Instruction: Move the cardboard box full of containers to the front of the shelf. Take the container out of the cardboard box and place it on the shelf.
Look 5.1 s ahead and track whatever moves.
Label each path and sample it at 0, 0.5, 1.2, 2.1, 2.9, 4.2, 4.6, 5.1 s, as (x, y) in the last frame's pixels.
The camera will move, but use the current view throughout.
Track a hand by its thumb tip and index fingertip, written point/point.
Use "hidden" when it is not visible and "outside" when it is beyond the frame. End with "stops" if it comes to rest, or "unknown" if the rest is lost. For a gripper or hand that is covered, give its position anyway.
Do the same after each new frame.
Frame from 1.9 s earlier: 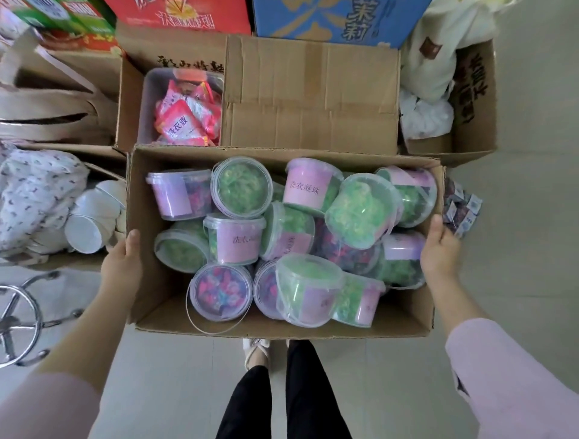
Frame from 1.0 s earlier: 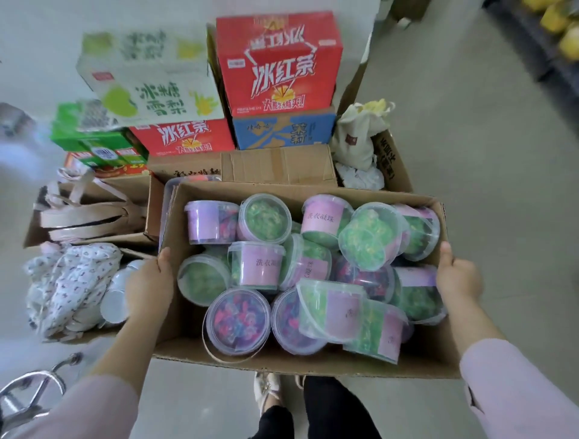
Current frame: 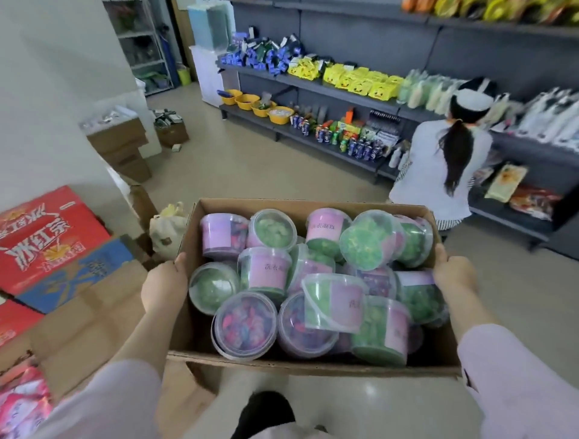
open cardboard box: (312, 288) (450, 264) outside outside outside outside stops
green pod tub with pink label: (334, 302) (464, 285) outside outside outside outside outside outside
green pod tub with pink label: (372, 240) (534, 253) outside outside outside outside outside outside
green pod tub with pink label: (272, 232) (433, 208) outside outside outside outside outside hidden
green pod tub with pink label: (264, 271) (413, 234) outside outside outside outside outside hidden
green pod tub with pink label: (310, 269) (456, 249) outside outside outside outside outside hidden
green pod tub with pink label: (381, 330) (505, 329) outside outside outside outside outside hidden
green pod tub with pink label: (327, 232) (487, 229) outside outside outside outside outside hidden
green pod tub with pink label: (413, 241) outside outside outside outside outside stops
left hand: (178, 253)/(175, 272) (357, 193)/(344, 206) outside outside outside outside outside outside
right hand: (440, 244)/(443, 268) outside outside outside outside outside outside outside

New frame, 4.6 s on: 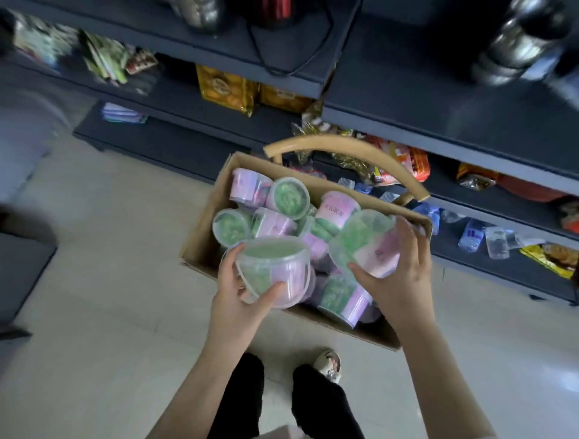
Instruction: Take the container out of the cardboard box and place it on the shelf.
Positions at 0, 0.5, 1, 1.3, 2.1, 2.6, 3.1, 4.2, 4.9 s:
green pod tub with pink label: (274, 271) outside outside outside outside outside outside outside outside
green pod tub with pink label: (366, 244) (34, 145) outside outside outside outside outside outside outside
left hand: (286, 287)/(249, 244) outside unknown
right hand: (348, 266)/(393, 222) outside unknown

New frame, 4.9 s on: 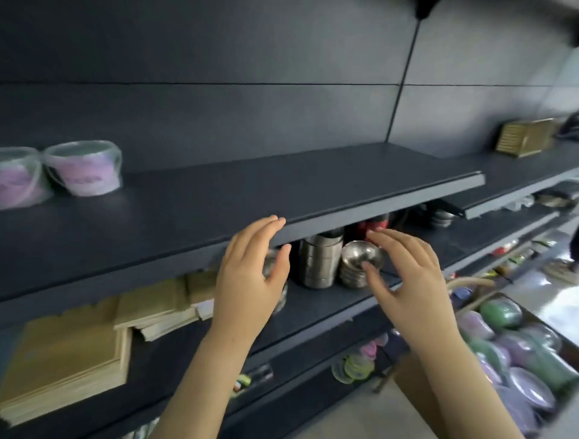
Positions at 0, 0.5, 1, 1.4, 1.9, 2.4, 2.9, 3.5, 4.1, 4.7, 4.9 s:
green pod tub with pink label: hidden (453, 345) (453, 345) (453, 345) (454, 344) (460, 338) (494, 328) (489, 318) (276, 294) (184, 194) (175, 191)
green pod tub with pink label: hidden (479, 371) (479, 371) (479, 371) (481, 370) (491, 365) (559, 346) (516, 297) (353, 241) (253, 183) (242, 181)
left hand: (284, 245)/(280, 221) (478, 362)/(472, 339) (478, 357)/(472, 343) (463, 349)/(450, 334) (463, 356)/(449, 334) (468, 349)/(454, 333) (513, 336)/(489, 321) (520, 334)/(480, 316) (293, 333)/(240, 289) (186, 204)/(160, 181) (170, 193)/(146, 173)
right hand: (366, 265)/(370, 235) (568, 396)/(573, 367) (555, 383)/(557, 368) (495, 365)/(496, 353) (483, 376)/(484, 353) (492, 372)/(498, 349) (559, 352)/(578, 333) (538, 318)/(537, 270) (367, 278)/(401, 198) (248, 202)/(273, 153) (243, 196)/(260, 155)

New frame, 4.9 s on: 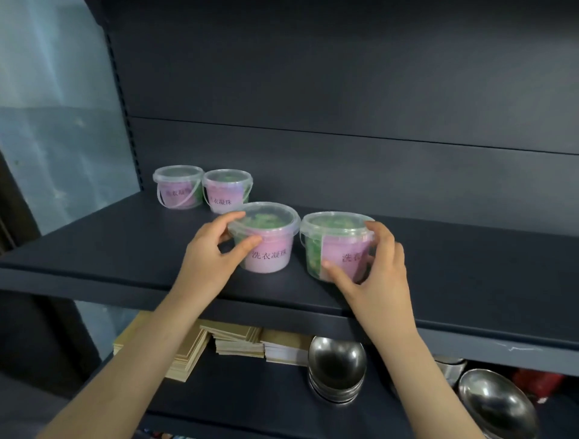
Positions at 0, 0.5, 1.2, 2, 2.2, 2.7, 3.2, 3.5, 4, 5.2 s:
green pod tub with pink label: (264, 236) (269, 212) (276, 195) stops
green pod tub with pink label: (337, 245) (327, 219) (326, 202) stops
left hand: (257, 238)/(246, 213) (257, 209)/(256, 197) (263, 192)/(264, 185) (258, 192)/(261, 186) (258, 191)/(262, 184) (226, 254)/(229, 222) outside outside outside outside
right hand: (326, 266)/(364, 224) (323, 219)/(341, 210) (331, 201)/(336, 193) (327, 199)/(333, 192) (326, 198)/(335, 189) (322, 278)/(336, 251) outside unknown

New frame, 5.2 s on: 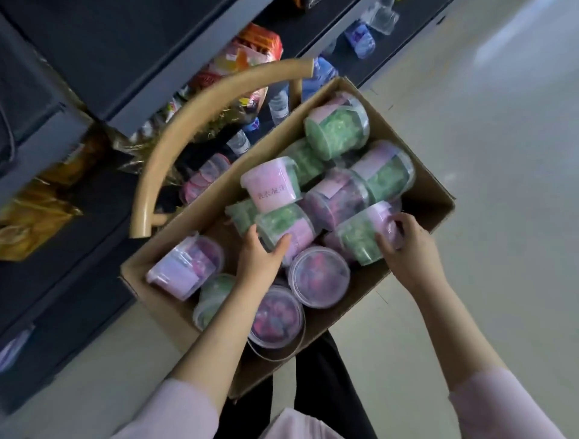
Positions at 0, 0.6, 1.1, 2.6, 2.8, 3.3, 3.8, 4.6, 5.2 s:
green pod tub with pink label: (285, 232) (269, 240) (85, 435) hidden hidden hidden hidden hidden hidden
green pod tub with pink label: (368, 233) (362, 234) (222, 405) hidden hidden hidden hidden hidden hidden
left hand: (289, 237)/(258, 226) (269, 247)/(252, 239) outside/(57, 426) unknown
right hand: (376, 238)/(386, 227) (358, 237)/(372, 197) (226, 409)/(257, 319) unknown

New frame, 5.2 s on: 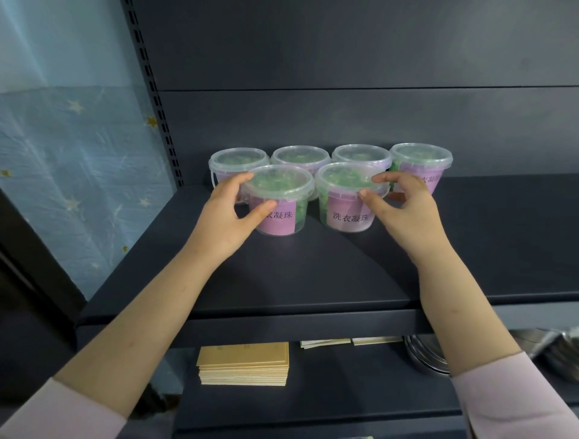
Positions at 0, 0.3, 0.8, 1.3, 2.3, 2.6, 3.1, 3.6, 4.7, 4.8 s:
left hand: (274, 204)/(255, 172) (300, 201)/(292, 170) outside outside outside outside outside outside outside outside
right hand: (363, 191)/(372, 177) (420, 200)/(429, 178) outside outside outside outside outside outside outside outside

